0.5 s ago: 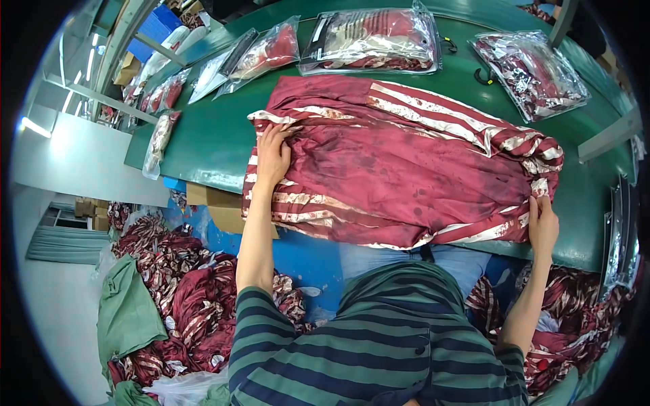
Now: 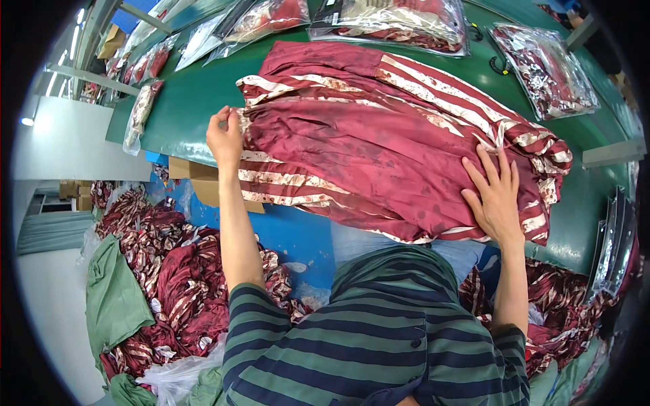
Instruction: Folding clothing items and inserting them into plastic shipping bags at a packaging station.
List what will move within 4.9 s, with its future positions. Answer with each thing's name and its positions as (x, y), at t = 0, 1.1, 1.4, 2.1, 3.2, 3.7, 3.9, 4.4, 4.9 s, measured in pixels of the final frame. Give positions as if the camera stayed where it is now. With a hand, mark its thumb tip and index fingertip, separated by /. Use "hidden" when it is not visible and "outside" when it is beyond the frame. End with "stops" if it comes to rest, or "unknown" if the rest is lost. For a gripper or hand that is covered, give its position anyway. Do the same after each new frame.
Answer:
red and white striped garment: (396, 147) (406, 161) (393, 134) (395, 115) (440, 130) (424, 130) (421, 136) (423, 135) (411, 133)
left hand: (236, 111)/(235, 116) (220, 168)/(230, 152) (219, 86)/(219, 90) (245, 60)/(241, 71) (314, 71)/(320, 55) (342, 95)/(339, 90) (337, 97)/(332, 95) (328, 100)/(321, 100) (457, 141)/(455, 118)
right hand: (471, 186)/(468, 159) (487, 238)/(488, 224) (518, 196)/(516, 205) (517, 159)/(525, 171) (540, 172)/(555, 156) (500, 143)/(507, 138) (508, 140)/(510, 141) (548, 153)/(550, 175) (565, 145)/(549, 155)

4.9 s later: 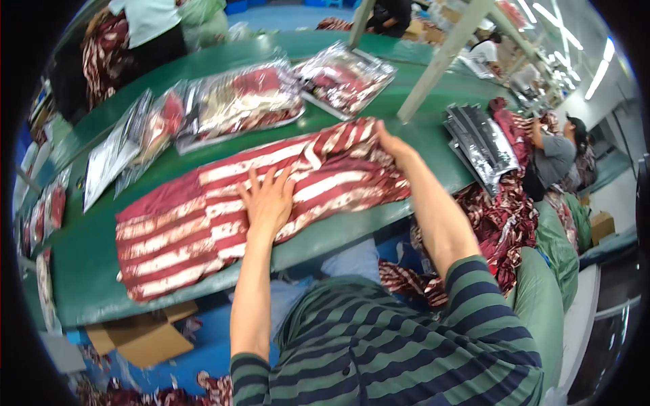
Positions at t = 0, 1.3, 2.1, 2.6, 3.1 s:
red and white striped garment: (259, 203) (252, 210) (352, 184) (346, 181) (113, 139)
left hand: (292, 184)/(282, 169) (118, 256)/(121, 250) (388, 145)/(376, 150) (350, 124)/(341, 129) (42, 181)/(38, 160)
right hand: (379, 122)/(375, 140) (247, 226)/(226, 209) (299, 218)/(281, 204) (393, 179)/(382, 184) (176, 90)/(164, 85)

